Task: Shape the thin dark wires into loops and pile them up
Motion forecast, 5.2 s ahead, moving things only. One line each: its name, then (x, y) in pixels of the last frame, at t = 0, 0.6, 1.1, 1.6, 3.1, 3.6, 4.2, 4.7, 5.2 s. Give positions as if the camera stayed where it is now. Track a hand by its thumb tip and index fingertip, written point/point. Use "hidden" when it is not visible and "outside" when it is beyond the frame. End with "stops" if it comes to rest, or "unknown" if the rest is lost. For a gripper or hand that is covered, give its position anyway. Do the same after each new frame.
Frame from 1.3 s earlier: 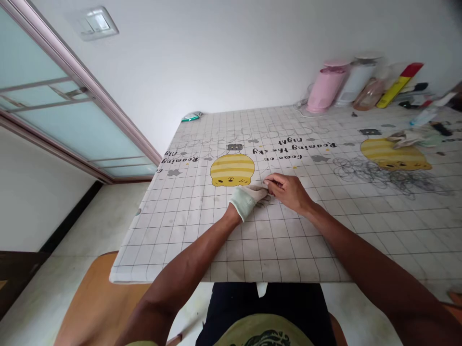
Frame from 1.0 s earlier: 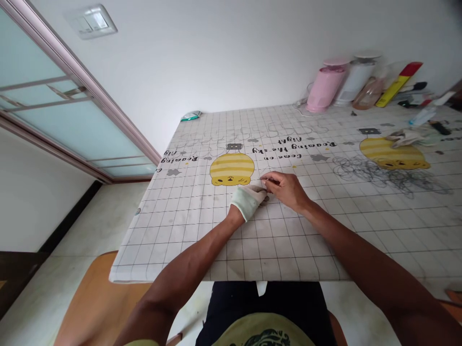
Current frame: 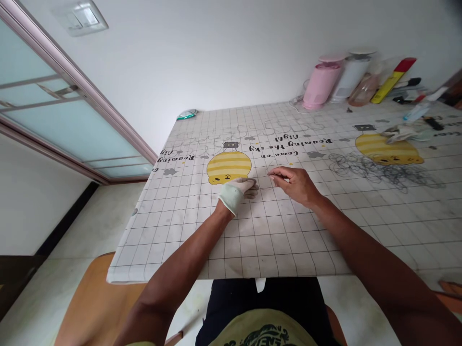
thin dark wire: (263, 179) (262, 181) (261, 188) (256, 190) (264, 179) (266, 167) (245, 143) (248, 141) (251, 139)
left hand: (258, 181)/(255, 184) (257, 182)/(257, 185) (256, 179)/(258, 174) (251, 180)/(254, 184) (242, 172)/(249, 179) (236, 175)/(242, 182) (242, 178)/(247, 184) stops
right hand: (271, 177)/(268, 178) (271, 181)/(267, 183) (264, 194)/(261, 196) (262, 193)/(260, 194) (270, 176)/(271, 179) (267, 163)/(270, 167) (244, 143)/(250, 142) (247, 142)/(252, 142) (251, 141)/(256, 142)

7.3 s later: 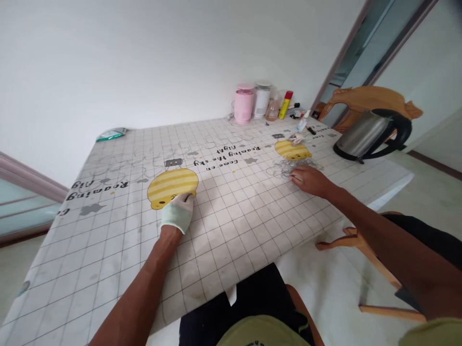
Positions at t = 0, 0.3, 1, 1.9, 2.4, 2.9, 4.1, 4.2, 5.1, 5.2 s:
thin dark wire: (288, 172) (275, 168) (295, 162) (300, 165) (255, 186) (241, 188) (224, 183) (220, 183) (208, 186) (207, 185)
thin dark wire: hidden hidden (294, 175) (298, 177) (253, 199) (234, 203) (237, 193) (237, 193) hidden hidden
tangled pile of dark wires: (293, 170) (293, 172) (298, 169) (302, 171) stops
left hand: (192, 196)/(194, 198) (192, 196)/(194, 198) (192, 196)/(195, 198) (196, 194)/(198, 194) (260, 183)/(257, 184) (236, 186)/(236, 187) (216, 185)/(220, 184) (215, 185)/(219, 184) (196, 185)/(200, 183) (193, 186)/(199, 183)
right hand: (291, 177)/(288, 178) (278, 167)/(274, 168) (297, 147)/(302, 147) (301, 148)/(305, 149) (260, 171)/(259, 173) (250, 175)/(250, 176) (230, 175)/(227, 173) (223, 175)/(222, 177) (216, 182)/(216, 184) (220, 182)/(218, 180)

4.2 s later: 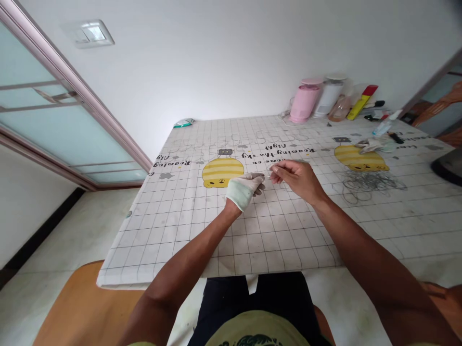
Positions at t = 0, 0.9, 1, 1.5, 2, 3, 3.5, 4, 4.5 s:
thin dark wire: (268, 175) (256, 176) (254, 175) (249, 174) (251, 174) (253, 173) (253, 172) (252, 170) (262, 173)
left hand: (262, 177)/(266, 177) (245, 173)/(248, 172) (243, 173)/(247, 172) (245, 177)/(251, 177) (250, 183)/(255, 187) (251, 179)/(257, 179) (248, 176)/(252, 174) (251, 175)/(256, 176) (263, 186)/(267, 190)
right hand: (274, 167)/(271, 170) (266, 173)/(263, 176) (270, 173)/(267, 173) (250, 176)/(251, 182) (254, 175)/(260, 185) (259, 175)/(250, 175) (262, 173)/(255, 168) (257, 168)/(252, 167) (264, 158)/(259, 160)

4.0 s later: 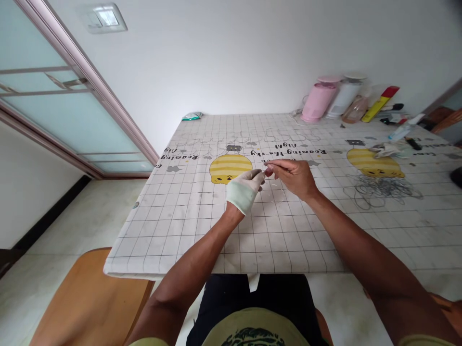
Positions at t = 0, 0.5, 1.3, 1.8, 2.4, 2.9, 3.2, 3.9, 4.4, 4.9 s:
thin dark wire: (263, 168) (274, 171) (266, 174) (263, 173) (257, 184) (266, 162) (260, 153) (257, 145) hidden hidden
left hand: (262, 173)/(266, 174) (274, 185)/(277, 189) (260, 180)/(261, 185) (250, 167)/(253, 174) (254, 172)/(256, 178) (239, 174)/(243, 179) (235, 174)/(240, 179) (239, 175)/(243, 178) (238, 175)/(241, 181) (235, 174)/(238, 178)
right hand: (270, 166)/(264, 165) (278, 156)/(272, 158) (272, 172)/(268, 174) (275, 174)/(270, 175) (264, 188)/(257, 188) (270, 161)/(268, 163) (264, 150)/(263, 152) (261, 144)/(260, 146) (296, 156)/(294, 157) (296, 185)/(292, 184)

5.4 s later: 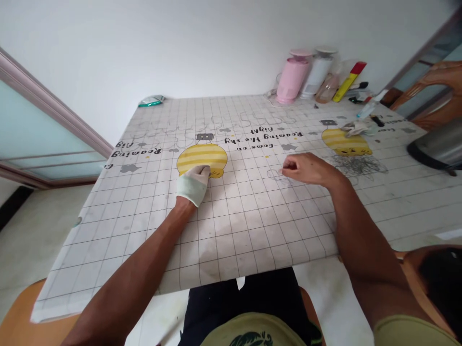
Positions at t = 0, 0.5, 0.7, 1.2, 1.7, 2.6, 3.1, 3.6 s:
thin dark wire: (279, 175) (282, 180) (266, 177) (254, 182) (246, 178) (241, 176) (239, 173) (238, 170)
left hand: (208, 168)/(212, 172) (211, 169)/(215, 169) (232, 178)/(234, 172) (247, 187)/(250, 191) (238, 177)/(243, 181) unknown
right hand: (282, 174)/(287, 174) (283, 181)/(290, 184) (269, 174)/(273, 179) (254, 177)/(260, 184) (249, 176)/(249, 176) (245, 175)/(253, 184) (246, 174)/(245, 163) (248, 174)/(237, 172)

